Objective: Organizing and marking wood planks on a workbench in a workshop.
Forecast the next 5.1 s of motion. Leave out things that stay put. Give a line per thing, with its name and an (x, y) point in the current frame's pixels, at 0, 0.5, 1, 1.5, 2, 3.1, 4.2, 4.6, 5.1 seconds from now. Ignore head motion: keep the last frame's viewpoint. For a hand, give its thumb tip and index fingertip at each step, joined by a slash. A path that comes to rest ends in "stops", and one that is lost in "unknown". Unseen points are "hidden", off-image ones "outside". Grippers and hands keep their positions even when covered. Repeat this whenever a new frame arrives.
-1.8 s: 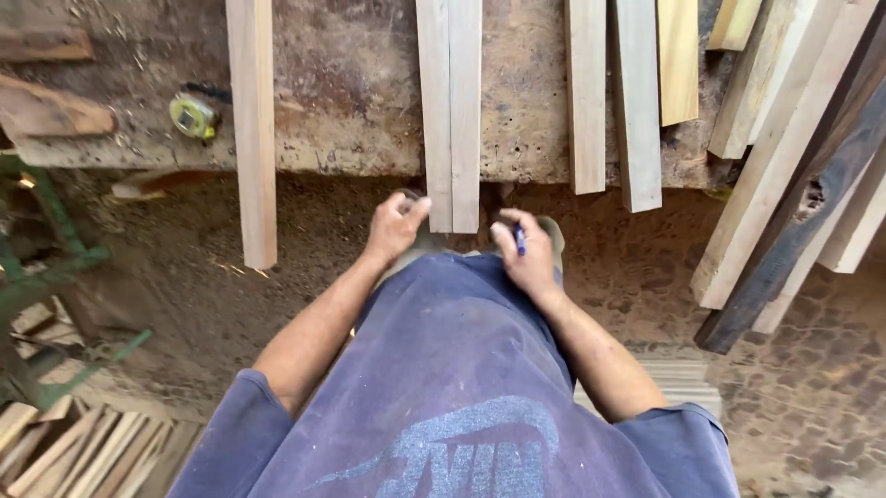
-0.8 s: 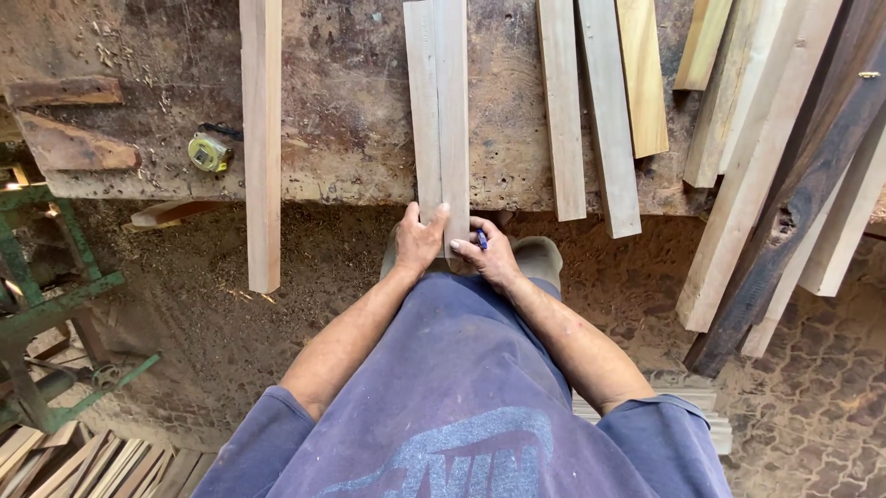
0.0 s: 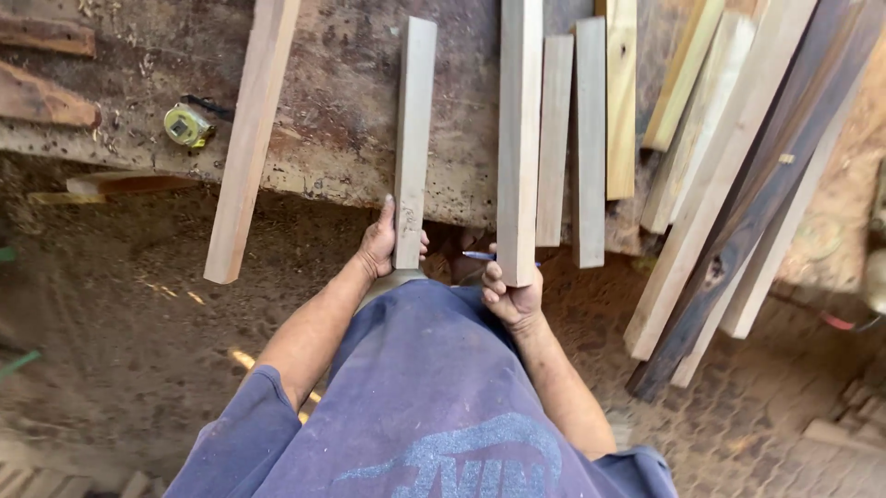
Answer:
short pale wood plank with handwriting: (414, 142) (434, 158) (412, 154) stops
long pale wood plank: (521, 90) (536, 77) (532, 77) (531, 106) (521, 125) (547, 94) (514, 102) stops
blue pen: (487, 256) (508, 268) (494, 271) (554, 282) (550, 281) (526, 293) (551, 306) (549, 309) (553, 321)
left hand: (384, 194)/(418, 225) (420, 214)/(431, 234) (494, 217)/(476, 229) (535, 219)/(512, 191) (512, 196)/(508, 205) (526, 220)/(513, 202) (496, 260)/(481, 256) (490, 232)/(471, 237) (505, 172)/(501, 136)
right hand: (528, 250)/(492, 244) (572, 256)/(518, 257) (551, 260)/(503, 260) (539, 261)/(506, 269) (538, 266)/(514, 260) (539, 278)/(505, 278) (515, 299)/(537, 287) (521, 295)/(534, 286) (523, 306)/(534, 297)

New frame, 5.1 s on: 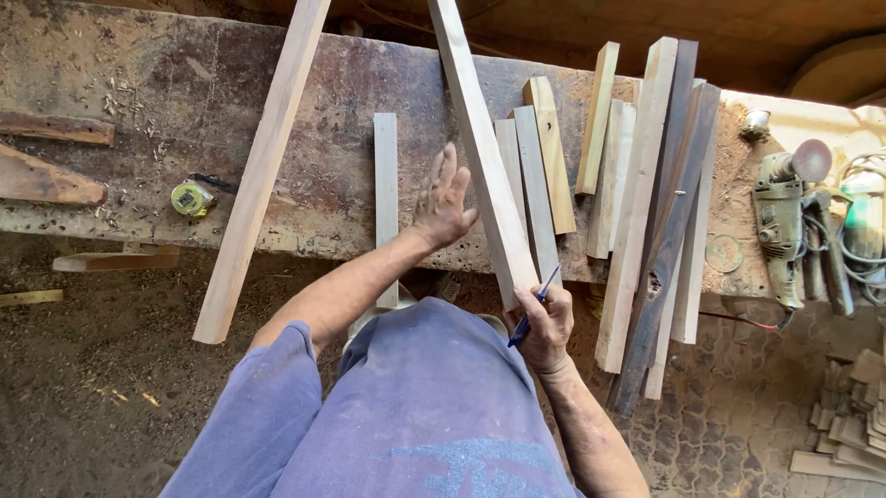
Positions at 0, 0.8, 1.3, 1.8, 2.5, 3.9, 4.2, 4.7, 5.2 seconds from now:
short pale wood plank with handwriting: (386, 208) (386, 208) (386, 208) (386, 208) (386, 208) (386, 208) (386, 208) (427, 196) (422, 198)
long pale wood plank: (478, 138) (469, 144) (475, 149) (457, 147) (477, 152) (496, 164) (493, 161) (474, 159) (475, 154)
blue pen: (534, 306) (536, 309) (506, 315) (498, 302) (519, 295) (507, 286) (505, 283) (503, 305) (491, 301)
left hand: (472, 200)/(465, 172) (480, 198)/(485, 193) (483, 208)/(483, 203) (473, 215)/(472, 213) (384, 256)/(376, 257) (396, 270)/(383, 270) (412, 263)/(398, 262) (442, 247)/(420, 238) (443, 255)/(420, 240)
right hand: (507, 300)/(515, 286) (486, 305)/(524, 291) (473, 310)/(497, 294) (480, 294)/(478, 286) (502, 278)/(499, 279) (483, 275)/(489, 263) (483, 267)/(500, 259) (488, 287)/(502, 284) (467, 292)/(489, 274)

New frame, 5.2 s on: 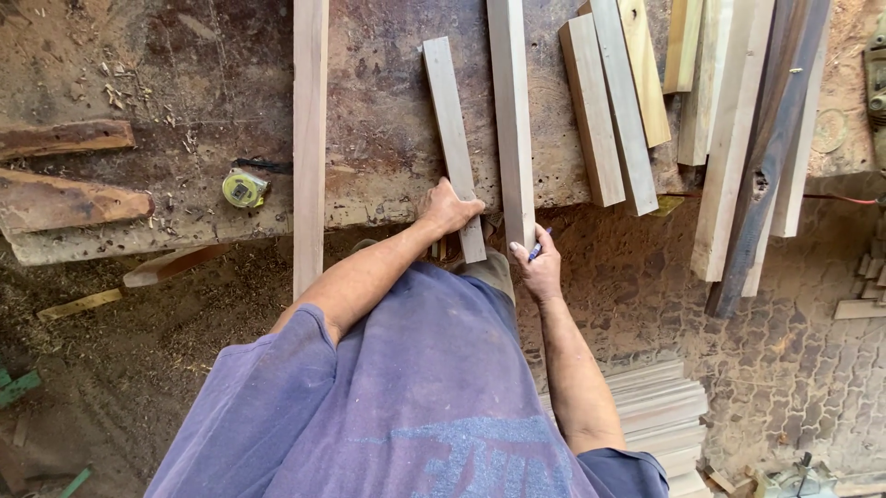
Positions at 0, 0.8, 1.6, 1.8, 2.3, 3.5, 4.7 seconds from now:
short pale wood plank with handwriting: (454, 148) (474, 156) (482, 157) (482, 155) (489, 138) stops
blue pen: (534, 252) (532, 254) (538, 252) (538, 252) (541, 245) (546, 126) (631, 135)
left hand: (483, 209)/(455, 194) (489, 216)/(469, 200) (497, 226)/(476, 205) (501, 224)/(480, 205) (442, 189)/(434, 200) (433, 184)/(430, 198) (432, 374)/(427, 349)
right hand: (509, 245)/(530, 223) (515, 244)/(532, 225) (499, 272)/(525, 230) (500, 272)/(524, 230) (504, 266)/(530, 222) (473, 158)/(524, 123) (586, 158)/(614, 117)

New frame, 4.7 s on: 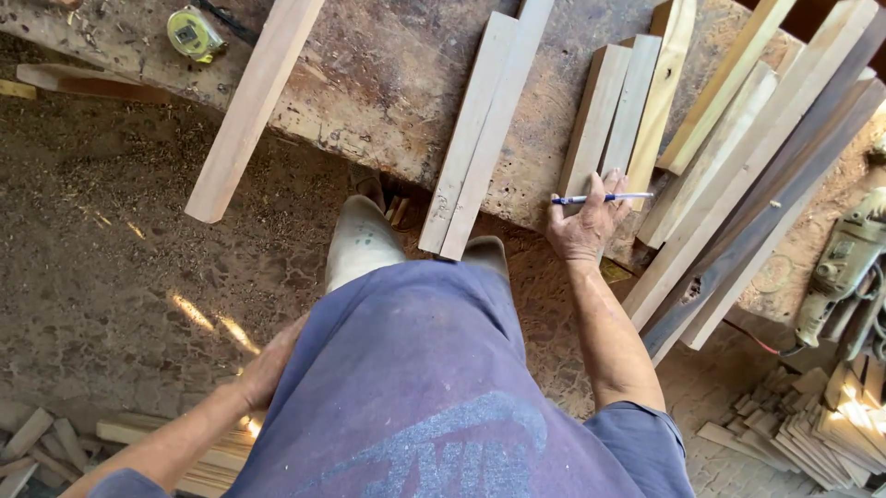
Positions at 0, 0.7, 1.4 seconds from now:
left hand: (303, 342)/(313, 315) (356, 335)/(375, 314) (352, 323)/(376, 311)

